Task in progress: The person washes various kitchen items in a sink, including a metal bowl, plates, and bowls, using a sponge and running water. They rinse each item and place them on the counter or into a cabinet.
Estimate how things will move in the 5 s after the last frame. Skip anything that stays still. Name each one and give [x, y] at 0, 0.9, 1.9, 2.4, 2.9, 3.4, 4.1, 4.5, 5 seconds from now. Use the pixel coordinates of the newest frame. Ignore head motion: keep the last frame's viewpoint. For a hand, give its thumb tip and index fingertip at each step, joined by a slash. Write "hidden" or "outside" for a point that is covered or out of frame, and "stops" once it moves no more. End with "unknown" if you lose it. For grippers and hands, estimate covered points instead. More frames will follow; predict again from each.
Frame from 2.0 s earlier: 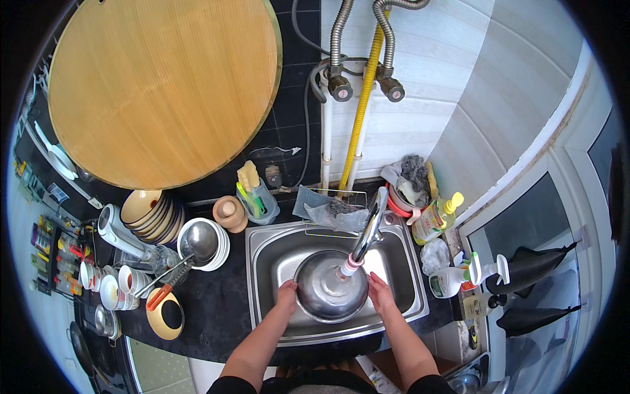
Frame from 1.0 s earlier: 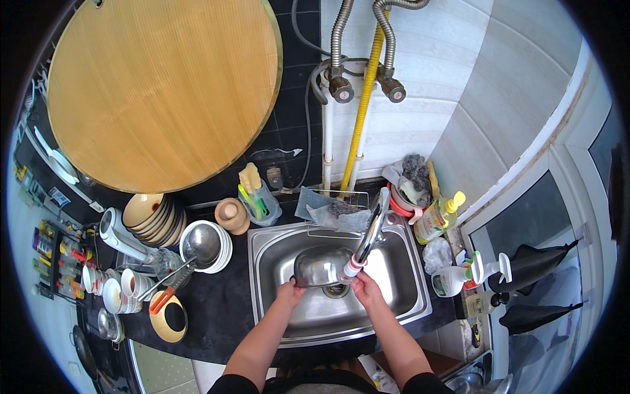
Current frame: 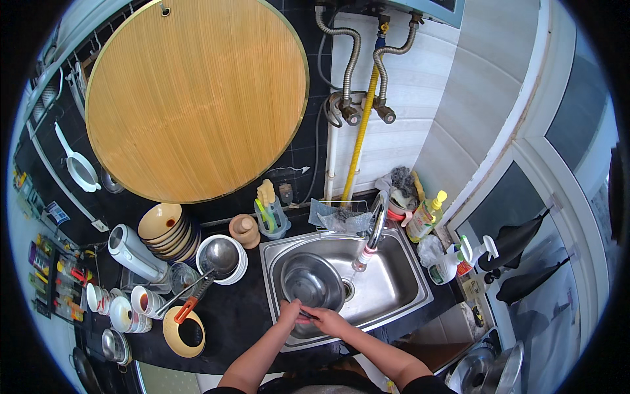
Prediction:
stainless steel basin: [312, 283] [307, 286] [414, 326] [353, 287] [348, 278] [330, 286] [323, 296] [389, 292] [529, 339]
left hand: [299, 301]/[295, 299] [279, 303]/[273, 279] [375, 325]/[374, 330] [331, 297]/[329, 298] [322, 293]/[329, 296] [305, 295]/[298, 275] [282, 310]/[291, 289] [335, 312]/[334, 280] [451, 322]/[458, 301]
right hand: [314, 320]/[302, 305] [352, 325]/[353, 312] [437, 341]/[431, 338] [408, 328]/[407, 322] [409, 328]/[408, 321] [395, 323]/[395, 316] [363, 316]/[372, 292] [396, 315]/[408, 298] [510, 368]/[513, 365]

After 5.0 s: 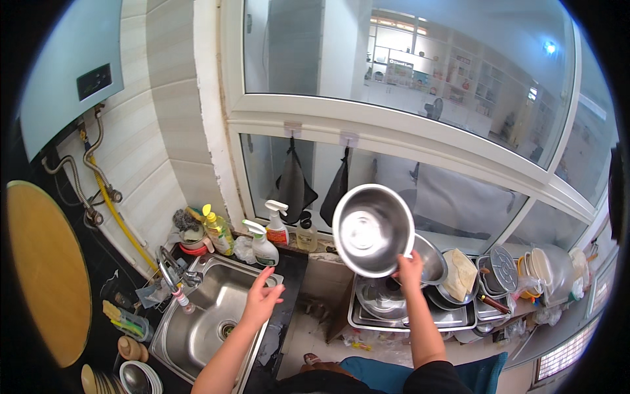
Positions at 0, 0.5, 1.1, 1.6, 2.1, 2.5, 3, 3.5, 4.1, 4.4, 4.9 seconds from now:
stainless steel basin: [373, 230] [419, 255] [413, 253] stops
left hand: [280, 287]/[272, 269] [247, 302]/[243, 290] [224, 319]/[218, 309] [207, 357]/[196, 348] outside outside outside outside outside outside unknown
right hand: [400, 255]/[402, 250] [443, 266]/[443, 270] [434, 259]/[440, 254] [269, 293]/[261, 283] [230, 339]/[219, 335] [239, 339]/[229, 336] [229, 340]/[221, 336] [218, 353]/[208, 349] [213, 363]/[204, 360] [208, 385]/[200, 383] outside

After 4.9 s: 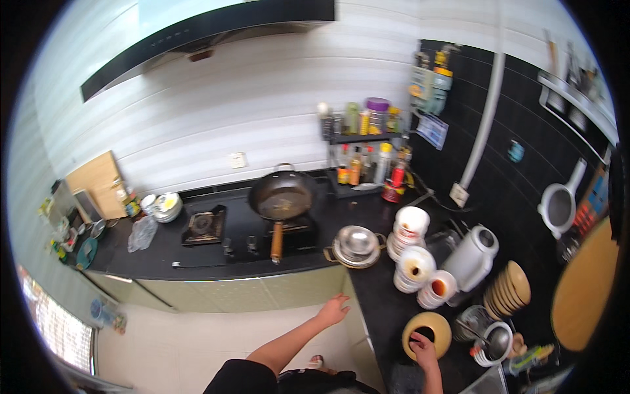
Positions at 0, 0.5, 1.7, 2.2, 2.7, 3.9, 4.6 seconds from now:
stack of steel bowls in a gold pot: [355, 245] [355, 245] [346, 262] [393, 272] [497, 370] outside [333, 293]
left hand: [349, 308]/[349, 298] [330, 275]/[323, 274] [325, 273]/[321, 269] [366, 271]/[366, 261] [478, 357]/[489, 340] [513, 393]/[538, 371] [303, 300]/[289, 270]
right hand: [411, 344]/[413, 334] [381, 296]/[388, 288] [357, 279]/[366, 273] [396, 297]/[411, 294] [475, 389]/[488, 387] outside [361, 310]/[372, 288]

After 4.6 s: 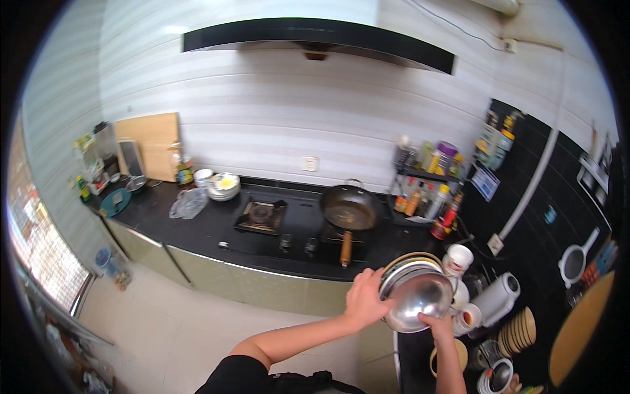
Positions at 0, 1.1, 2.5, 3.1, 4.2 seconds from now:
stack of steel bowls in a gold pot: [416, 295] [201, 231] [204, 227] [200, 220] [196, 200]
clear plastic bag: [189, 203] [189, 203] [189, 200] [159, 211] [146, 210]
left hand: [390, 298]/[383, 271] [192, 242]/[186, 242] [184, 215]/[173, 205] [141, 217]/[141, 217] [131, 219]/[130, 219]
right hand: [420, 317]/[429, 301] [219, 243]/[222, 242] [215, 238]/[228, 243] [209, 232]/[217, 237] [200, 212]/[205, 216]

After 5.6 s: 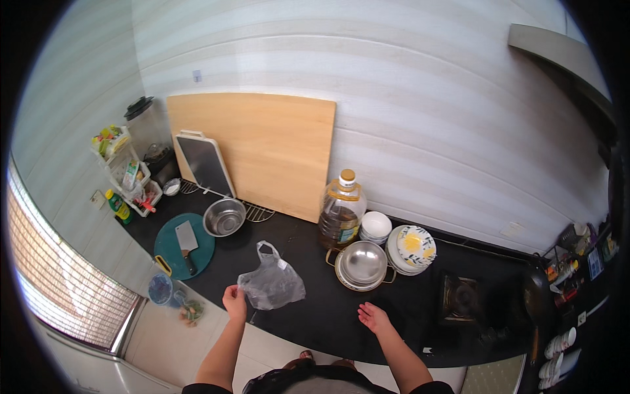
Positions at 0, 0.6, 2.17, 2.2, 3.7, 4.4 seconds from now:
yellow floral bowl: [415, 245] [415, 245] [423, 259] [423, 260] [364, 368] hidden
stack of white plates: [407, 254] [407, 254] [413, 268] [413, 270] [353, 369] hidden
metal-lined cabinet door: hidden hidden hidden hidden [271, 329] [208, 331]
left hand: [241, 289]/[240, 288] [250, 292]/[236, 279] [305, 302]/[305, 293] [308, 303]/[307, 294] [292, 341]/[287, 337] [255, 354]/[255, 341]
right hand: [368, 305]/[365, 303] [412, 271]/[408, 274] [417, 287]/[416, 284] [418, 289]/[416, 286] [378, 379]/[371, 373] unknown

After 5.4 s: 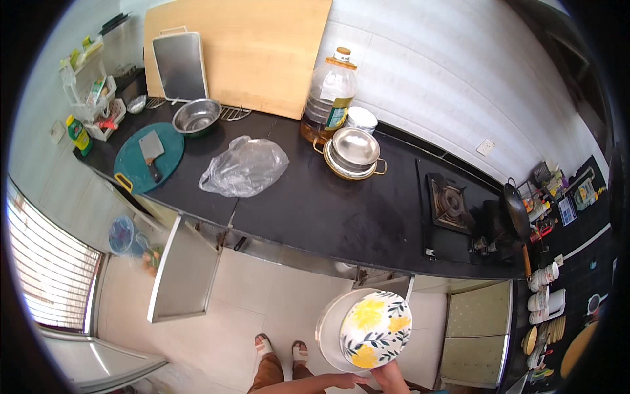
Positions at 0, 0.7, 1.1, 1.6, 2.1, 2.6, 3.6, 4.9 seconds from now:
yellow floral bowl: [375, 329] [314, 329] [272, 311] [243, 278] [246, 264] [239, 226] [239, 201] [236, 206]
stack of white plates: [356, 333] [307, 335] [279, 324] [256, 289] [258, 270] [245, 264] [240, 260] [278, 224]
metal-lined cabinet door: [386, 288] [383, 303] stops
left hand: [338, 373]/[354, 365] [277, 340]/[280, 319] [252, 338]/[250, 314] [242, 309]/[237, 288] [245, 288]/[241, 273] [236, 287]/[230, 272] [232, 282]/[227, 270] [254, 236]/[255, 230]
right hand: [387, 347]/[377, 339] [341, 336]/[336, 330] [310, 313]/[309, 304] [283, 267]/[278, 259] [267, 251]/[273, 249] [263, 214]/[264, 212] [260, 189]/[263, 182] [298, 237]/[293, 231]

